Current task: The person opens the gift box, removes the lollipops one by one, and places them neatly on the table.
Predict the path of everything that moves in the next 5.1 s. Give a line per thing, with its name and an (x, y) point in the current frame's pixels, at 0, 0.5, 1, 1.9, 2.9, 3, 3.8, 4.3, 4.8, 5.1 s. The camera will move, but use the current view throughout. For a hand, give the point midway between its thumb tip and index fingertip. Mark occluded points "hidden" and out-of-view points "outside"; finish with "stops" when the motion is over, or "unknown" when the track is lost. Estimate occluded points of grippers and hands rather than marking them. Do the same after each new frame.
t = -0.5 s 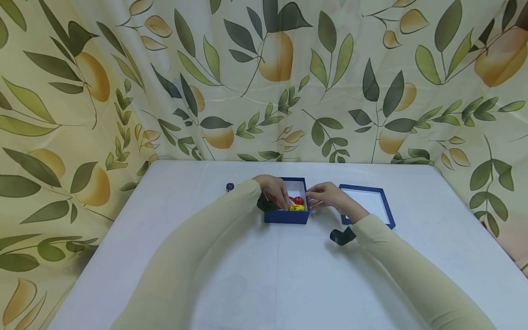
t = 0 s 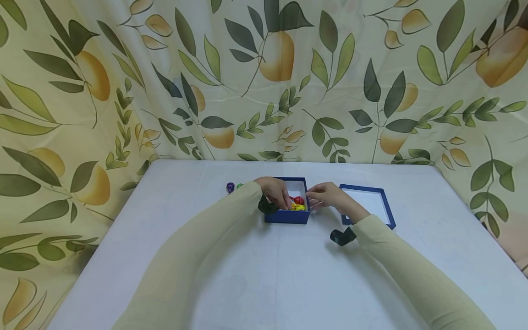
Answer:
yellow lollipop: (293, 207) (291, 204) (290, 205) (293, 194) (278, 170) (275, 170) (242, 168) (226, 172) (219, 178) (217, 182)
left hand: (298, 209) (296, 205) (296, 205) (297, 199) (283, 177) (280, 176) (250, 176) (234, 179) (228, 185) (226, 189)

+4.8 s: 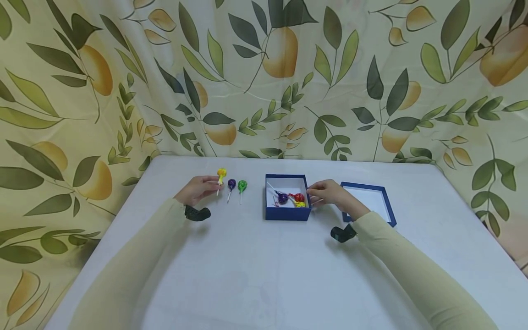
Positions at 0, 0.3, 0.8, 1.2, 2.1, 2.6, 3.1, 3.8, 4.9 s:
left hand: (229, 182) (227, 186) (225, 190) (226, 190) (227, 191) (227, 192) (221, 189) (219, 178) (276, 168)

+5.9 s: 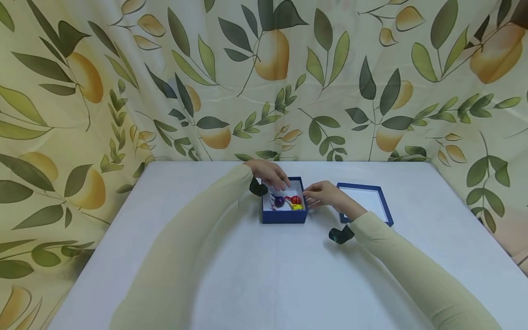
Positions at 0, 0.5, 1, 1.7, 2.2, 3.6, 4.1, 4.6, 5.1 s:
purple lollipop: (279, 201) (279, 201) (283, 200) (284, 200) (283, 205) (286, 182) (275, 174) (253, 170) (229, 172)
left hand: (297, 186) (290, 197) (291, 199) (291, 195) (290, 197) (291, 177) (277, 171) (256, 170) (232, 173)

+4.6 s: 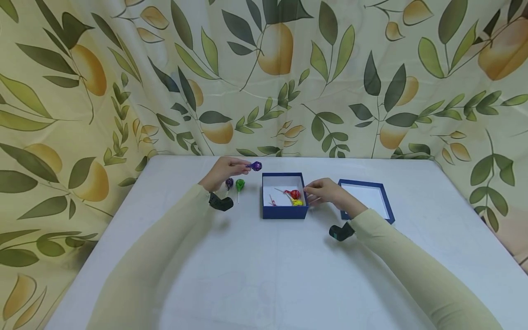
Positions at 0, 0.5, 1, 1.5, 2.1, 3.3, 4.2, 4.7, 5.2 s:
purple lollipop: (255, 166) (231, 167) (210, 171) (203, 177) (205, 181) stops
left hand: (258, 165) (234, 168) (213, 173) (207, 179) (209, 181) (212, 192) (213, 190) (211, 193) (207, 187)

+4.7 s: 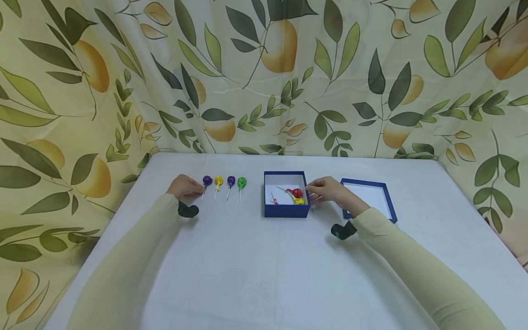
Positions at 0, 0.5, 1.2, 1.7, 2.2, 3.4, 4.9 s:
left hand: (213, 191) (209, 185) (216, 171) (238, 166) (271, 164) (303, 184) (299, 195)

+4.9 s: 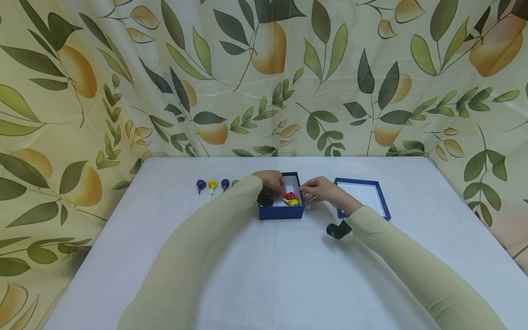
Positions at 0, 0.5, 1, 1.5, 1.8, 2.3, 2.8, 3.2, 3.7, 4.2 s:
red lollipop: (290, 196) (287, 198) (287, 201) (288, 200) (290, 196) (291, 197) (291, 191) (289, 181) (278, 174) (259, 169)
left hand: (293, 196) (290, 198) (291, 199) (291, 198) (293, 196) (293, 197) (293, 193) (292, 185) (283, 180) (265, 175)

